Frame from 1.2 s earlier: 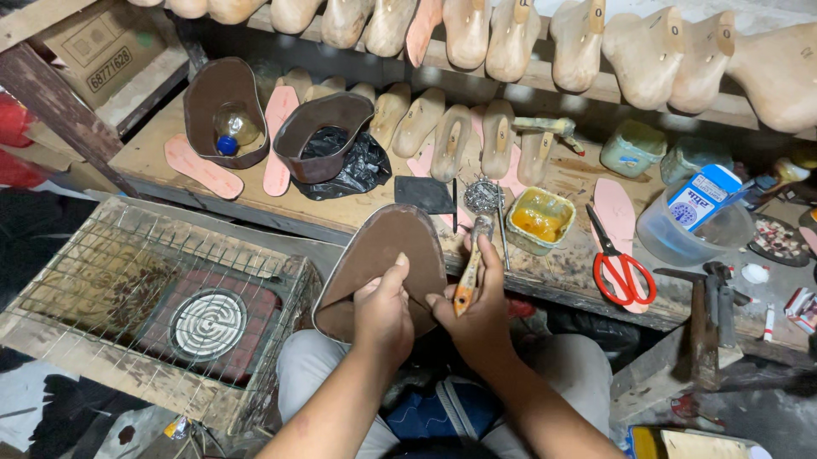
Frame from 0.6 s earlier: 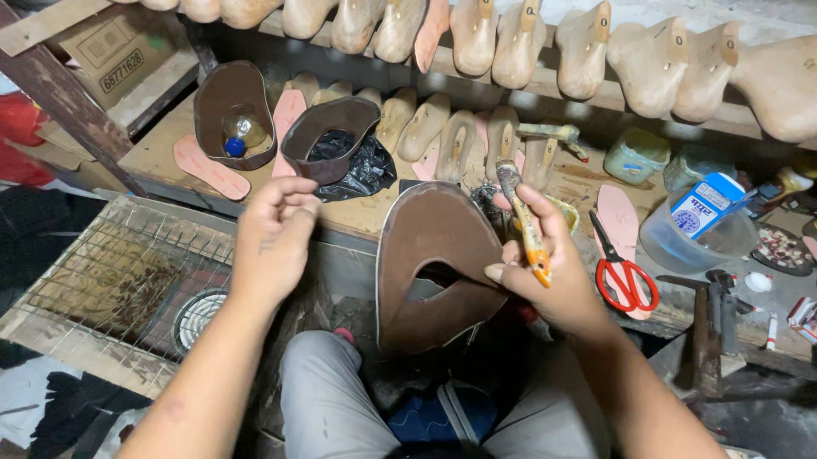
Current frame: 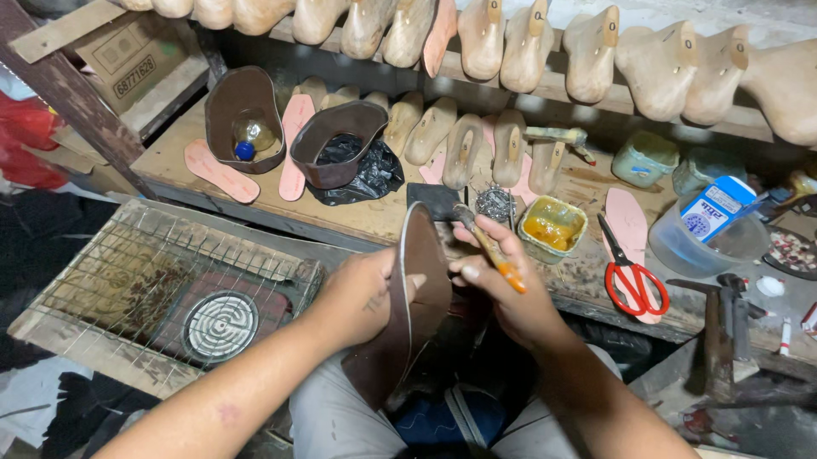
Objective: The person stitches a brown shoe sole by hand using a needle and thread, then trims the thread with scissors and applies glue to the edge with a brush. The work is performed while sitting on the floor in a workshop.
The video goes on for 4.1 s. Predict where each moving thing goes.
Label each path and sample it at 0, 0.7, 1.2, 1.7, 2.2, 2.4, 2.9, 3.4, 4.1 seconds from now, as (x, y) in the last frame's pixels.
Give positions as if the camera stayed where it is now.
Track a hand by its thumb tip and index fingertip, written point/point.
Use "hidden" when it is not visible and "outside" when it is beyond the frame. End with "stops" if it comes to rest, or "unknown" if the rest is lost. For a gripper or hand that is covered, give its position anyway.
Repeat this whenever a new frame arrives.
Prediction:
brown leather shoe upper: (408, 300) (364, 301) (359, 295) (347, 271) (359, 284) (369, 296) (353, 280) (353, 262) (380, 268)
orange-handled glue brush: (490, 250) (465, 256) (462, 270) (451, 246) (463, 255) (464, 246) (568, 210) (592, 216) (497, 278)
left hand: (416, 283)/(411, 270) (370, 268)/(370, 262) (366, 256)/(368, 258) (362, 262)/(360, 260) (382, 279)/(384, 270) (390, 294)/(395, 275) (374, 288)/(377, 273) (382, 262)/(376, 260) (402, 265)/(401, 256)
right hand: (475, 269)/(477, 225) (447, 258)/(433, 248) (441, 274)/(430, 265) (438, 249)/(424, 239) (440, 259)/(431, 246) (445, 249)/(435, 232) (553, 214)/(569, 212) (578, 217)/(580, 215) (465, 278)/(461, 269)

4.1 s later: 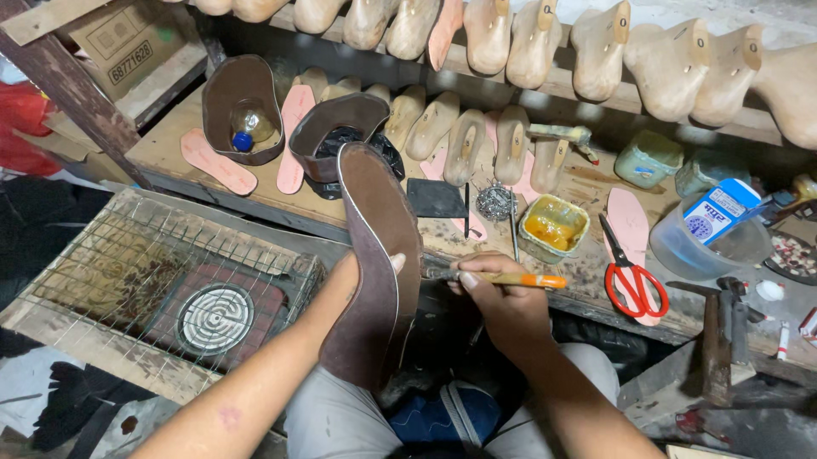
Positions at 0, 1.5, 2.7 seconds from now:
brown leather shoe upper: (379, 265) (360, 263) (383, 293)
orange-handled glue brush: (498, 278) (462, 323) (491, 268)
left hand: (402, 262)/(401, 253) (380, 248)/(383, 265) (414, 294)/(426, 275)
right hand: (466, 277)/(462, 267) (436, 319)/(435, 294) (462, 267)/(467, 246)

